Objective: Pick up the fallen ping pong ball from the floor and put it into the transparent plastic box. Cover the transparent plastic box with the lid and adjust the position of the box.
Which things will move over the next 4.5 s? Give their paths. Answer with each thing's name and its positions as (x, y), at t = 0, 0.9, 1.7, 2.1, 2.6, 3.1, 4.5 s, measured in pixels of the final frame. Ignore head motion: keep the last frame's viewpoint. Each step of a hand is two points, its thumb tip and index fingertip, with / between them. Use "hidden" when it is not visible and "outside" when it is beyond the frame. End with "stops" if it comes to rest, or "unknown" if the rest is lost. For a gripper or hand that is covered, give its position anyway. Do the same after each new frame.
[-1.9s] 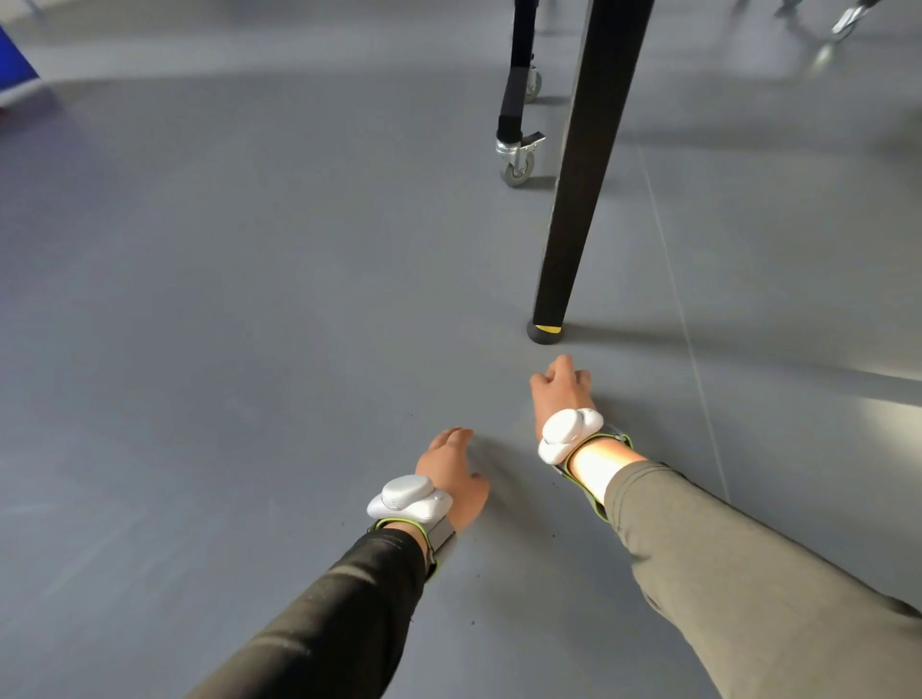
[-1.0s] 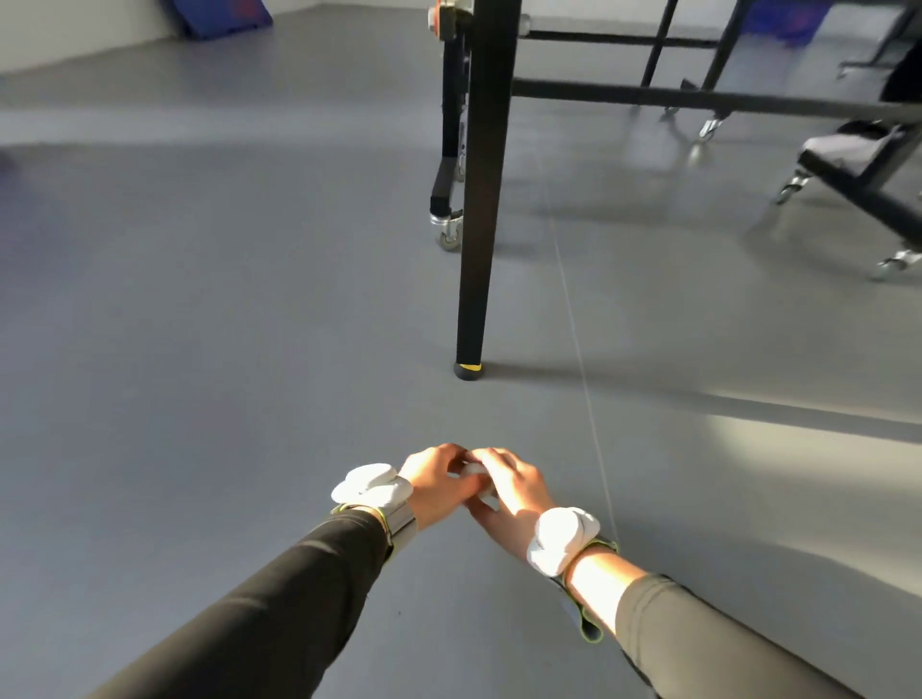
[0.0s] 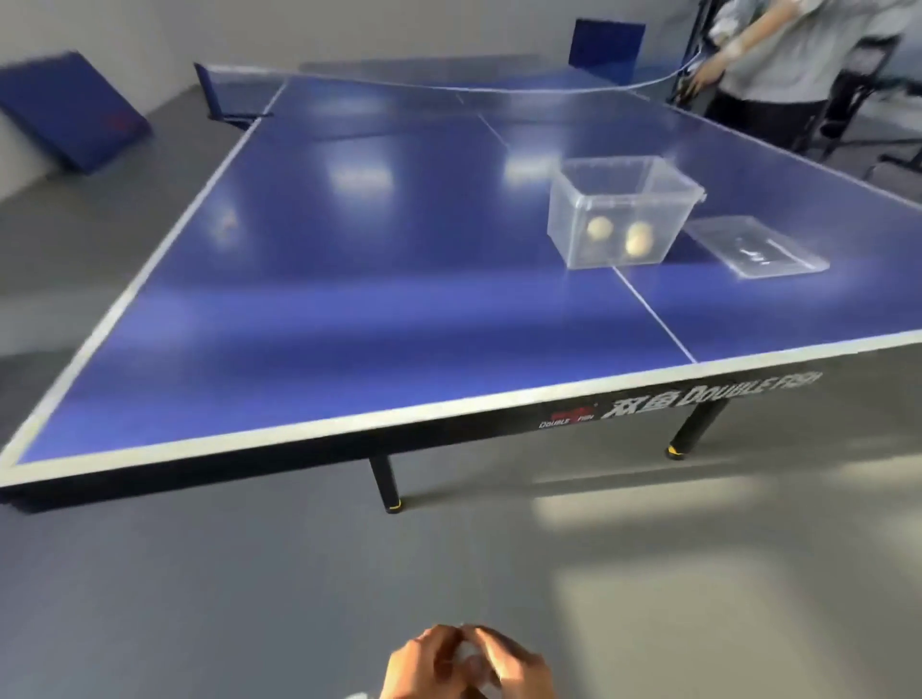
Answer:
white ping pong ball: (470, 657) (759, 188) hidden hidden (631, 234) stops
white ping pong ball: hidden hidden (720, 93) (654, 142) (588, 202) (590, 229) (591, 253)
left hand: (486, 642)/(477, 614) outside/(888, 100) (755, 60)/(732, 71) (675, 116)/(661, 120) (611, 182)/(591, 180) (608, 205)/(601, 212) (761, 234)/(721, 218)
right hand: (455, 697)/outside (911, 116)/(868, 61) (730, 71)/(719, 48) (670, 128)/(662, 100) (693, 153)/(674, 138) (667, 185)/(639, 177) (829, 232)/(827, 223)

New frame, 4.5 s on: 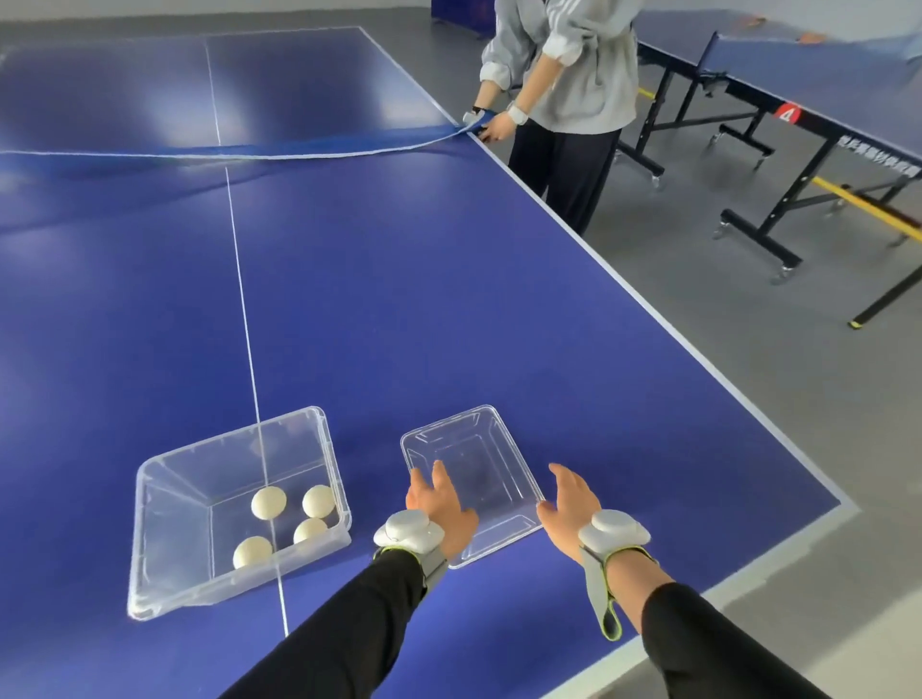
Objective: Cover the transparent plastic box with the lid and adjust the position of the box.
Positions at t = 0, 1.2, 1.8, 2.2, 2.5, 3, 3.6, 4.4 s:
transparent plastic lid: (474, 483) (409, 368) (218, 356) (129, 349) (156, 430) (197, 418) (216, 471) (232, 500)
left hand: (464, 511)/(434, 460) (350, 392)/(329, 356) (115, 419)/(98, 380) outside/(37, 419) outside/(91, 452) (100, 486)/(97, 442) (127, 535)/(104, 489) (127, 563)/(133, 528)
right hand: (542, 498)/(552, 460) (510, 388)/(499, 352) (333, 344)/(317, 303) (254, 302)/(187, 280) (241, 389)/(162, 390) (292, 445)/(245, 403) (274, 525)/(283, 416) (295, 553)/(301, 452)

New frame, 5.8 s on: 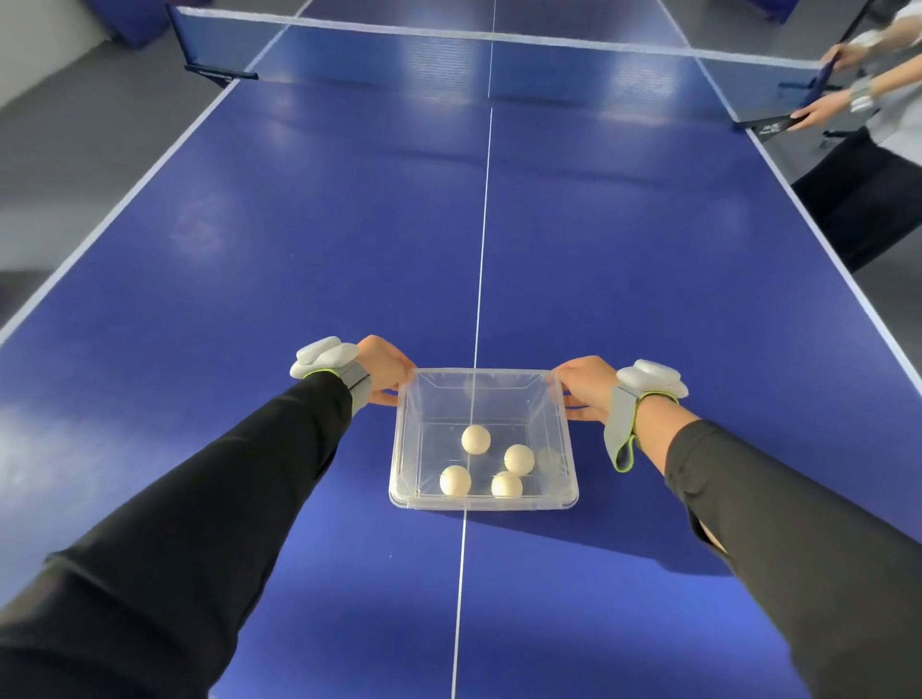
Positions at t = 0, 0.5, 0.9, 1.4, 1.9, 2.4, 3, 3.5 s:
left hand: (418, 384)/(420, 376) (412, 377)/(413, 374) (406, 377)/(410, 376) (410, 405)/(405, 428) (407, 502)/(411, 455) (409, 493)/(406, 426) (419, 485)/(426, 395) (422, 481)/(427, 397)
right hand: (549, 384)/(547, 385) (541, 384)/(539, 385) (545, 379)/(540, 385) (574, 393)/(572, 407) (560, 453)/(558, 464) (560, 472)/(564, 477) (570, 499)/(569, 505) (567, 496)/(572, 507)

